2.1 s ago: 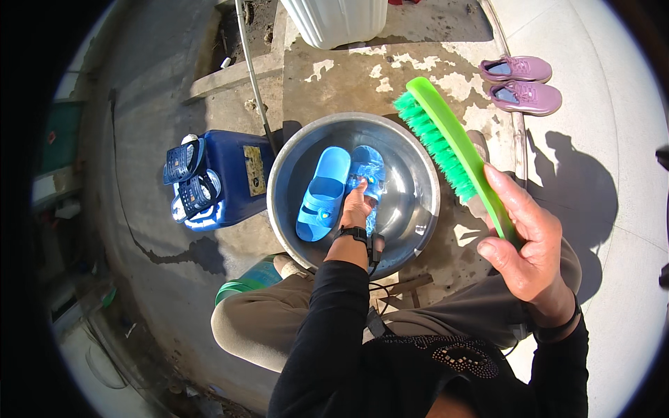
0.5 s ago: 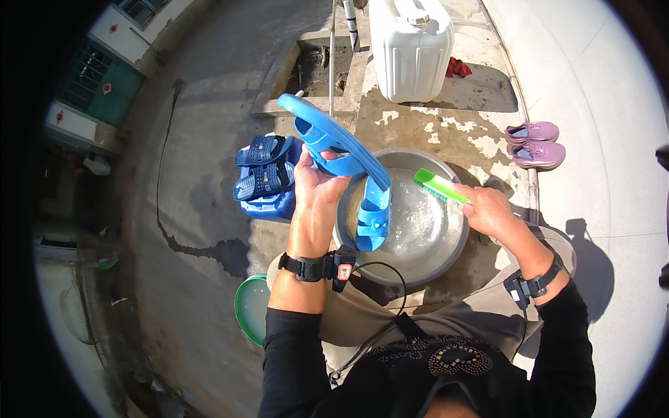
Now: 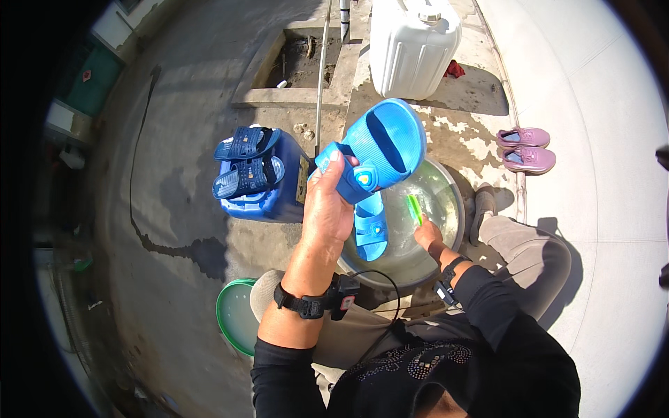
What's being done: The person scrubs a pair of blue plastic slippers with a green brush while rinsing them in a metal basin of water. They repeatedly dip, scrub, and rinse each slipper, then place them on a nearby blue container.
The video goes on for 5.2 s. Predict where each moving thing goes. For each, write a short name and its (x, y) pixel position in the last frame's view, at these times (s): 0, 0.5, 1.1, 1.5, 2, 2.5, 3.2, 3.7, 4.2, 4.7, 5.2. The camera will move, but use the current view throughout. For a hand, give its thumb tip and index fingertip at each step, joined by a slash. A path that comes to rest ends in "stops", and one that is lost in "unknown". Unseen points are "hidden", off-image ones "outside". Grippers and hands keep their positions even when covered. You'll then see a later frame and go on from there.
green scrub brush: (416, 210) (427, 144) (413, 125) (433, 149) (435, 137) (463, 126) (466, 113) (423, 133) (444, 118) (454, 110) (470, 160)
light blue plastic slipper: (374, 152) (378, 166) (428, 213) (439, 214) (443, 214) (411, 167) (400, 179) (386, 178) (418, 177) (426, 170) (430, 173)
left hand: (334, 153)/(347, 159) (404, 181)/(395, 178) (430, 259)/(429, 239) (428, 275)/(434, 252) (429, 270)/(435, 247) (382, 165)/(395, 161) (375, 153)/(390, 150) (364, 152)/(374, 149) (398, 164)/(411, 162) (421, 178)/(424, 174) (422, 189)/(425, 184)
right hand: (417, 225)/(423, 217) (457, 181)/(448, 179) (444, 155)/(434, 135) (448, 157)/(425, 150) (437, 182)/(424, 148) (471, 138)/(455, 143) (478, 138)/(472, 121) (444, 172)/(437, 141) (446, 155)/(437, 136) (455, 151)/(447, 135) (471, 136)/(456, 141)

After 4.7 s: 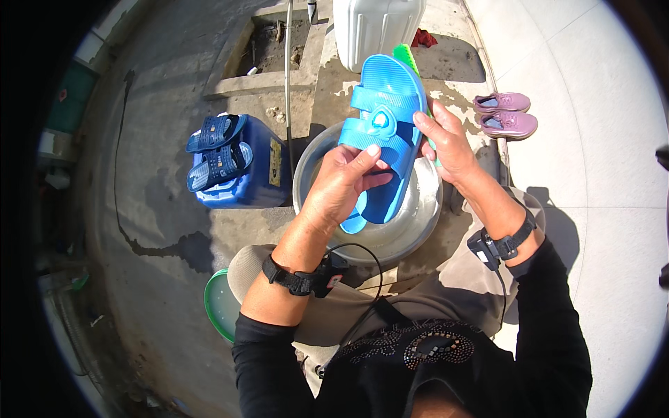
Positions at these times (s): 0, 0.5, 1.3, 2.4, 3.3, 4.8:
green scrub brush: (412, 71) (436, 122) (358, 119) (342, 155) (406, 160) (465, 114)
light blue plastic slipper: (385, 136) (394, 140) (335, 99) (326, 120) (306, 104) (393, 192)
left hand: (376, 144)/(384, 140) (381, 156)/(388, 151) (331, 124)/(319, 126) (296, 116)/(314, 128) (288, 112)/(290, 132) (373, 205)/(366, 172)
right hand: (415, 113)/(407, 99) (434, 97)/(420, 104) (369, 152)/(366, 127) (366, 192)/(355, 162) (431, 184)/(419, 160) (486, 162)/(485, 123)

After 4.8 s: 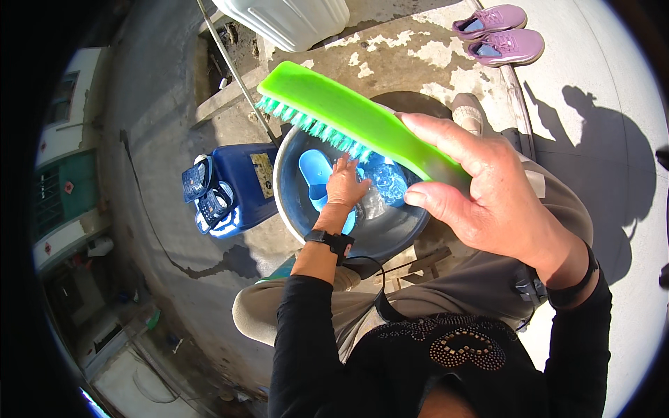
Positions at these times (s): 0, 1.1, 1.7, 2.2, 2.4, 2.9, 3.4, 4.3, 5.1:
green scrub brush: (355, 123) (342, 115) (337, 122) (335, 133) (327, 151) (309, 111) (310, 121) (308, 146) (301, 162)
light blue plastic slipper: (322, 188) (339, 186) (338, 178) (342, 192) (325, 193) (300, 216) (277, 243) (275, 212) (270, 217)
left hand: (368, 190)/(351, 156) (367, 184)/(334, 165) (360, 194)/(320, 176) (346, 192)/(337, 194) (326, 189)/(308, 180) (310, 198)/(297, 187) (292, 213)/(295, 194) (306, 197)/(290, 184) (302, 203)/(293, 179)
right hand: (415, 190)/(401, 120) (405, 188)/(391, 120) (407, 199)/(390, 127) (380, 166)/(358, 121) (366, 179)/(344, 154) (356, 137)/(341, 114) (372, 137)/(338, 122) (324, 160)/(331, 161) (312, 171)/(328, 187)

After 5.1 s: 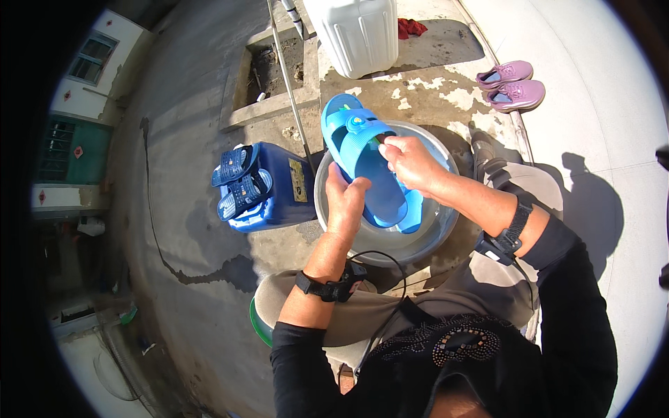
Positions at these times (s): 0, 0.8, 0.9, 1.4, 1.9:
green scrub brush: (374, 141) (362, 132) (345, 164) (401, 112) (371, 108)
light blue plastic slipper: (363, 159) (356, 146) (323, 139) (322, 142) (363, 154)
left hand: (364, 179)/(356, 161) (348, 152)/(347, 141) (312, 145)/(315, 134) (319, 159)/(316, 140) (358, 178)/(346, 149)
right hand: (382, 150)/(392, 165) (381, 156)/(370, 139) (386, 191)/(365, 170) (437, 140)/(419, 116) (407, 144)/(392, 116)

